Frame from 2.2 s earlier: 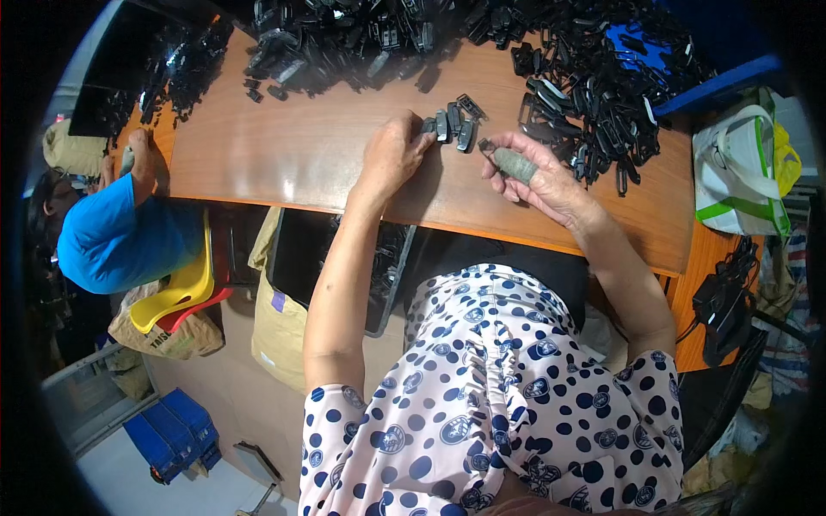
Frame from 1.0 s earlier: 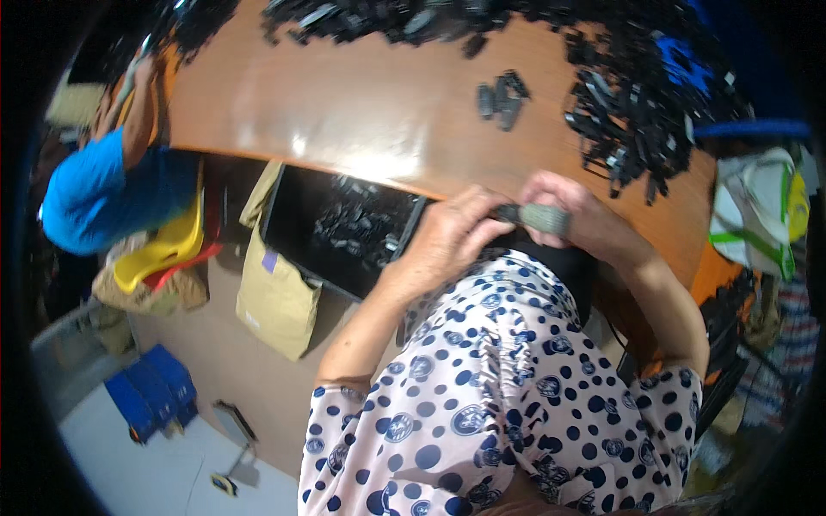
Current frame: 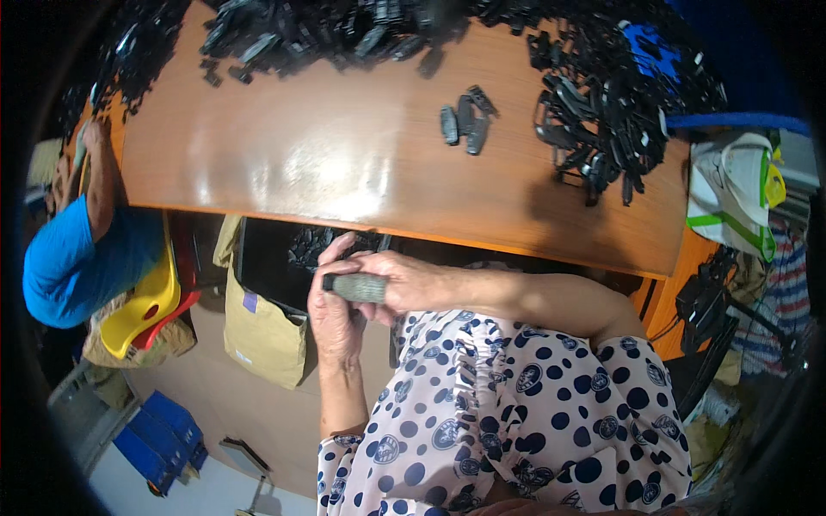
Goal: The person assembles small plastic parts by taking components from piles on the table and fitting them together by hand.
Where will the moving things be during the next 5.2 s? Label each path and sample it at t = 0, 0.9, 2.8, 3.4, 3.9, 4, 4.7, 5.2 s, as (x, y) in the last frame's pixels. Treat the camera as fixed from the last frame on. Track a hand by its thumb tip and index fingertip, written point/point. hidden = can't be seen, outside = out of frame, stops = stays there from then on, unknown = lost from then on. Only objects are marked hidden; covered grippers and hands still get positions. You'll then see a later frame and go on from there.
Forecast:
black plastic clip body: (449, 125) (473, 118) (507, 248) (463, 226) hidden hidden hidden hidden
black plastic loop frame: hidden (561, 155) (513, 244) (467, 230) hidden hidden hidden hidden
black plastic clip body: (476, 135) (476, 135) (476, 135) (476, 135) (476, 135) (476, 135) (490, 200) (514, 235)
black plastic loop frame: hidden hidden (553, 189) (553, 189) (553, 189) (546, 185) (533, 203) (540, 228)
left hand: (327, 295)/(357, 267) (462, 140)/(482, 132) (506, 256)/(507, 233) (465, 234)/(480, 220) (438, 173)/(445, 168) (426, 150)/(442, 132) (484, 209)/(475, 183) (499, 237)/(495, 215)
right hand: (343, 292)/(358, 310) (571, 169)/(573, 154) (526, 244)/(526, 235) (477, 245)/(456, 261) (509, 232)/(509, 197) (531, 213)/(536, 175) (547, 206)/(547, 191) (548, 229)/(541, 210)

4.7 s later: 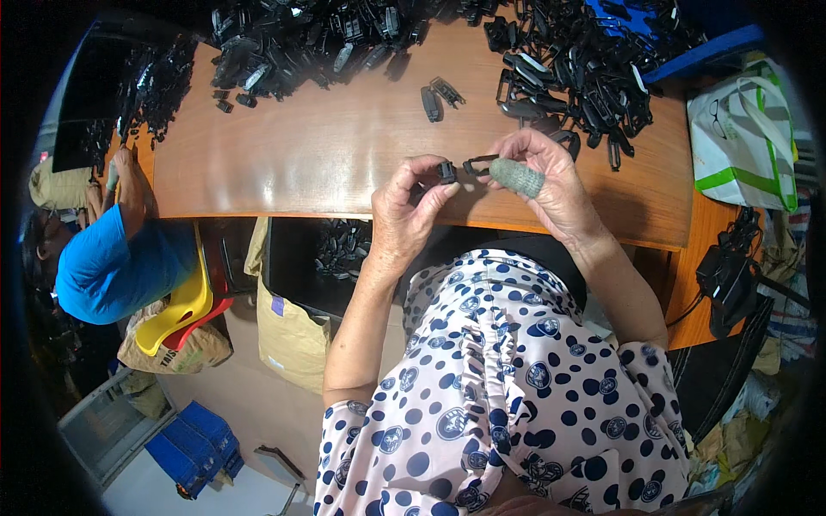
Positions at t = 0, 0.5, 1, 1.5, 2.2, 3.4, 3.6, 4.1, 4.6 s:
black plastic clip body: (445, 172) (468, 196) (459, 232) (411, 242) hidden hidden hidden hidden hidden
black plastic loop frame: (480, 165) (492, 189) (470, 230) (418, 240) hidden hidden hidden hidden hidden
black plastic clip body: (431, 103) (431, 103) (431, 103) (431, 103) (431, 103) (463, 161) (464, 160) (464, 147) (475, 162)
black plastic loop frame: hidden hidden hidden hidden hidden (538, 86) (515, 84) (483, 111) (494, 157)
left hand: (454, 186)/(442, 163) (469, 210)/(459, 187) (464, 243)/(459, 224) (423, 252)/(421, 232) (395, 164)/(381, 152) (469, 171)/(465, 160) (469, 174)/(465, 161) (471, 160)/(468, 142) (474, 176)/(470, 157)
right hand: (503, 169)/(503, 157) (507, 191)/(501, 175) (484, 228)/(480, 219) (426, 263)/(414, 268) (565, 148)/(554, 135) (533, 103)/(548, 94) (526, 89)/(537, 85) (487, 107)/(490, 102) (494, 174)/(491, 147)

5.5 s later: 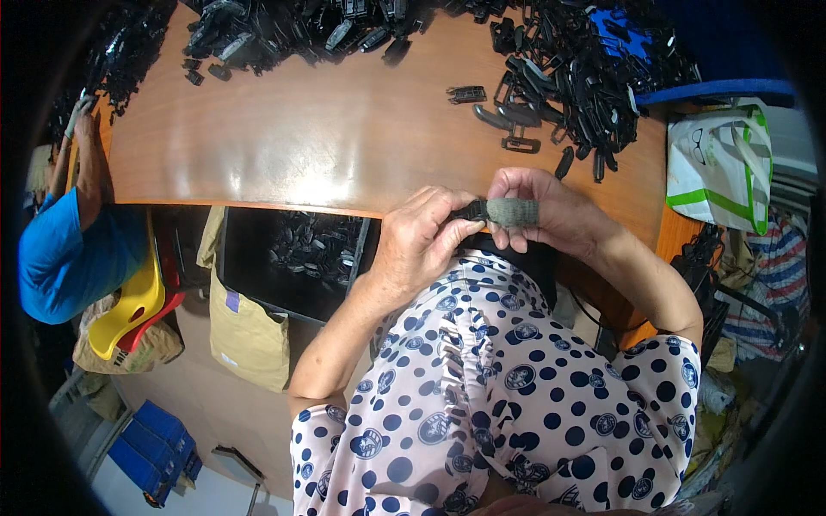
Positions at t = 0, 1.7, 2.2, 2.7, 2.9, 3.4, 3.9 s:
black plastic clip body: (396, 52) (449, 126) (491, 173) (494, 216) (485, 214) (498, 174) hidden
black plastic loop frame: (520, 144) (514, 124) (520, 156) (491, 209) (483, 212) (483, 193) hidden
left hand: (474, 223)/(469, 204) (445, 139)/(436, 118) (479, 184)/(476, 161) (483, 223)/(482, 200) (483, 230)/(481, 211) (481, 204)/(490, 180) (461, 104)/(466, 85)
right hand: (494, 212)/(492, 208) (524, 131)/(513, 99) (525, 169)/(513, 142) (508, 211)/(504, 199) (501, 211)/(494, 204) (499, 209)/(454, 200) (507, 179)/(517, 153)

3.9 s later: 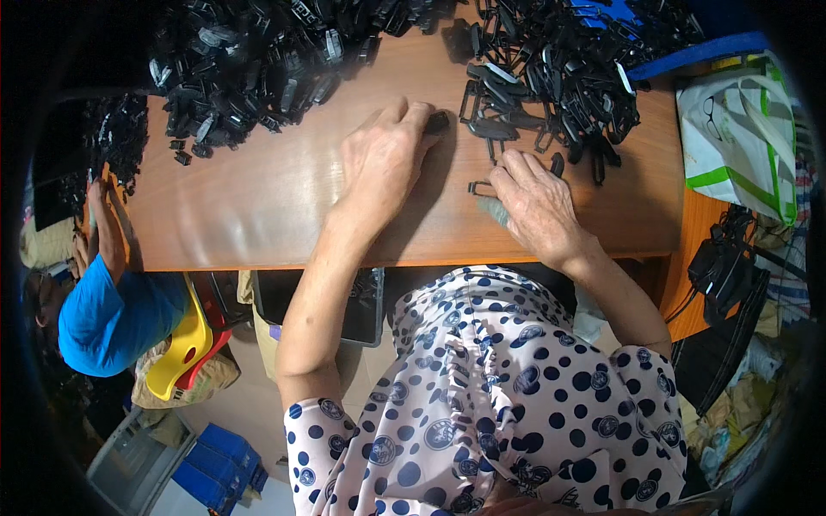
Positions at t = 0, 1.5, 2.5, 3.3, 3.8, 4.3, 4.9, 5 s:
black plastic clip body: (436, 123) (363, 286) hidden hidden hidden hidden hidden hidden
black plastic loop frame: (484, 188) (368, 284) hidden hidden hidden hidden hidden hidden
black plastic clip body: hidden hidden hidden (398, 131) (447, 179) (465, 203) (462, 228) (467, 243)
black plastic loop frame: hidden hidden (498, 139) (483, 140) (484, 168) (486, 198) (479, 227) (482, 245)
black plastic loop frame: hidden hidden hidden (473, 129) (489, 203) (462, 203) (431, 204) (431, 204)
left hand: (426, 133)/(427, 111) (381, 286)/(372, 273) (310, 203)/(295, 180) (403, 148)/(390, 149) (455, 192)/(446, 176) (464, 218)/(456, 198) (462, 238)/(455, 220) (462, 253)/(457, 239)
right hand: (492, 199)/(498, 170) (369, 291)/(369, 275) (494, 174)/(498, 146) (500, 153)/(486, 108) (489, 191)/(469, 139) (511, 189)/(508, 168) (505, 219)/(501, 198) (502, 231)/(497, 213)

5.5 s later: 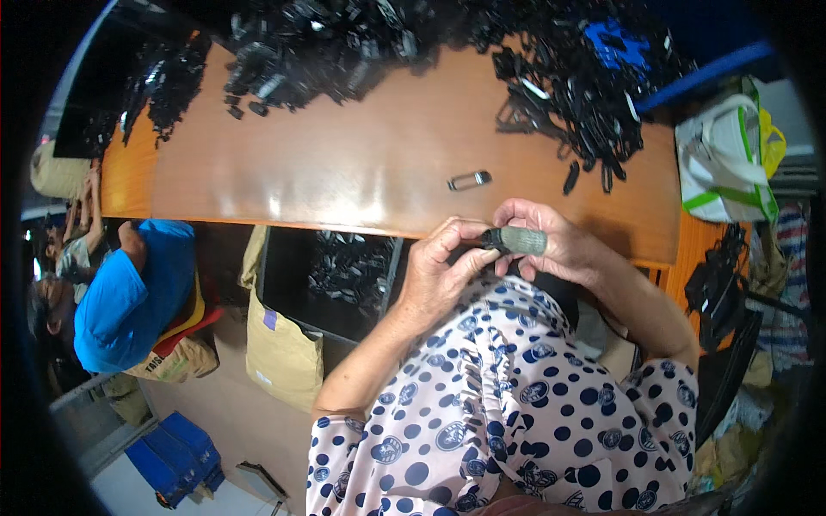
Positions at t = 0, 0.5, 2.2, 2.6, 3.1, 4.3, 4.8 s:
black plastic clip body: (488, 239) (459, 195) hidden hidden hidden hidden hidden
black plastic loop frame: (499, 239) (466, 197) hidden hidden hidden hidden hidden
black plastic loop frame: (469, 181) (469, 181) (506, 182) (499, 182) (490, 185) hidden hidden
black plastic clip body: hidden hidden (481, 185) (485, 184) (482, 189) hidden (302, 202)
black plastic clip body: hidden hidden hidden hidden (383, 82) (383, 77) (408, 120)
black plastic loop frame: hidden hidden hidden hidden hidden (508, 118) (497, 153)
left hand: (492, 255)/(489, 237) (470, 196)/(487, 190) (490, 197)/(492, 170) (490, 195)/(488, 173) (489, 201)/(486, 188) (376, 99)/(389, 88) (400, 134)/(407, 120)
right hand: (507, 239)/(494, 229) (474, 225)/(448, 206) (532, 182)/(514, 174) (507, 181)/(505, 172) (497, 189)/(496, 191) (527, 144)/(517, 128) (502, 164)/(498, 149)

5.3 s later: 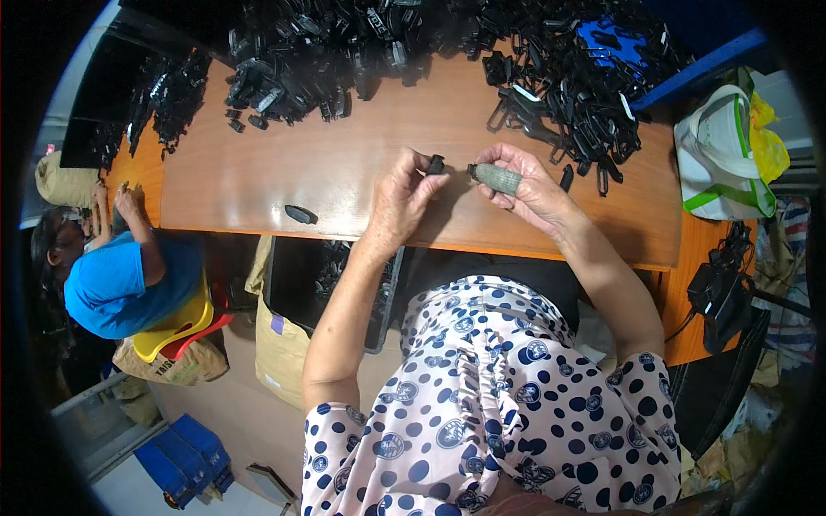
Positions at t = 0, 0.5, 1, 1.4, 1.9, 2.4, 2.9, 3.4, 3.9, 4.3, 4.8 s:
black plastic clip body: (435, 165) (459, 192) (465, 222) (418, 217) (308, 221) (305, 196) hidden hidden hidden hidden hidden
black plastic loop frame: (474, 169) (473, 190) (480, 219) (440, 217) (333, 220) (326, 204) hidden hidden hidden hidden hidden
bunch of black plastic clip bodies: hidden hidden hidden hidden hidden hidden (349, 90) (343, 81) (383, 115) stops
black plastic clip body: hidden hidden hidden hidden hidden hidden hidden hidden (391, 136) (425, 151) (465, 197)
black plastic loop frame: hidden hidden hidden hidden hidden hidden (509, 99) (500, 105) (478, 137) (463, 160) (483, 195)
left hand: (441, 175)/(427, 172) (466, 205)/(451, 196) (471, 231)/(468, 214) (437, 234)/(433, 211) (309, 223)/(349, 210) (309, 196)/(331, 187) (314, 191)/(289, 171) (367, 100)/(353, 83) (391, 148)/(385, 129) (410, 156)/(420, 142) (471, 208)/(466, 188)
right hand: (484, 174)/(479, 162) (481, 189)/(477, 177) (490, 221)/(485, 204) (441, 223)/(430, 222) (339, 213)/(345, 243) (346, 217)/(333, 204) (515, 125)/(507, 120) (517, 118)/(499, 97) (497, 126)/(480, 117) (479, 168)/(461, 149) (498, 195)/(489, 181)

